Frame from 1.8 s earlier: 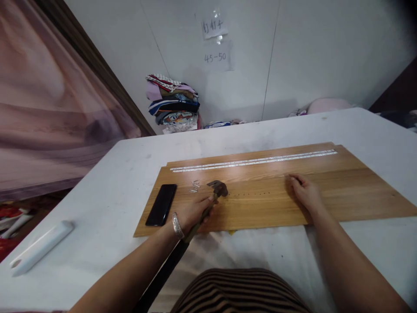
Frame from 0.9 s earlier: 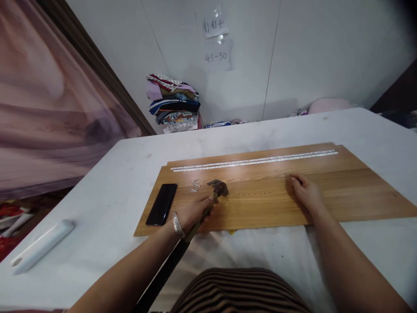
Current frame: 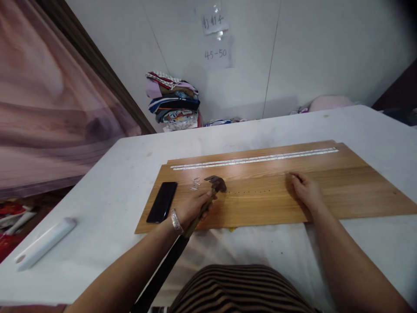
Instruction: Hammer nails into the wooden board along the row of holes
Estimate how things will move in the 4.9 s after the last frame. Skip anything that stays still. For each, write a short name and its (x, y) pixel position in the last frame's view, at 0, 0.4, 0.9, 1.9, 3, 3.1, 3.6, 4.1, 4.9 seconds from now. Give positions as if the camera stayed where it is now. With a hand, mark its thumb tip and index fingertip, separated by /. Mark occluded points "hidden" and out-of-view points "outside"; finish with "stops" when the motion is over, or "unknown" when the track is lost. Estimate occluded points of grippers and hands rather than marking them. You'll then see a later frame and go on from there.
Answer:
claw hammer with yellow and black handle: (190, 230) (192, 230) (190, 233) (298, 204) (309, 207) (308, 207) (309, 207) (307, 207) (305, 205)
left hand: (215, 190)/(216, 199) (217, 192)/(217, 201) (215, 190)/(217, 200) (194, 182)/(191, 184) (197, 179)/(195, 179) (195, 179)/(194, 179) (192, 175)/(193, 176) (193, 177)/(195, 179) unknown
right hand: (291, 177)/(288, 174) (291, 177)/(287, 174) (293, 176)/(288, 174) (280, 183)/(278, 180) (296, 184)/(297, 182) stops

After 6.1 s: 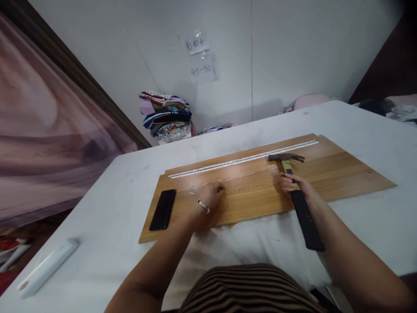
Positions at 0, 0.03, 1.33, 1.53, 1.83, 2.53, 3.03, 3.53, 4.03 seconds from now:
claw hammer with yellow and black handle: (296, 196) (296, 196) (269, 219) (265, 221) (262, 223) stops
left hand: (222, 191)/(224, 191) (222, 191)/(224, 192) (213, 194)/(216, 196) stops
right hand: (284, 177)/(285, 174) (284, 177)/(285, 174) (247, 203)/(246, 201) (244, 205)/(245, 204) (240, 207)/(248, 209) (240, 209)/(248, 211) stops

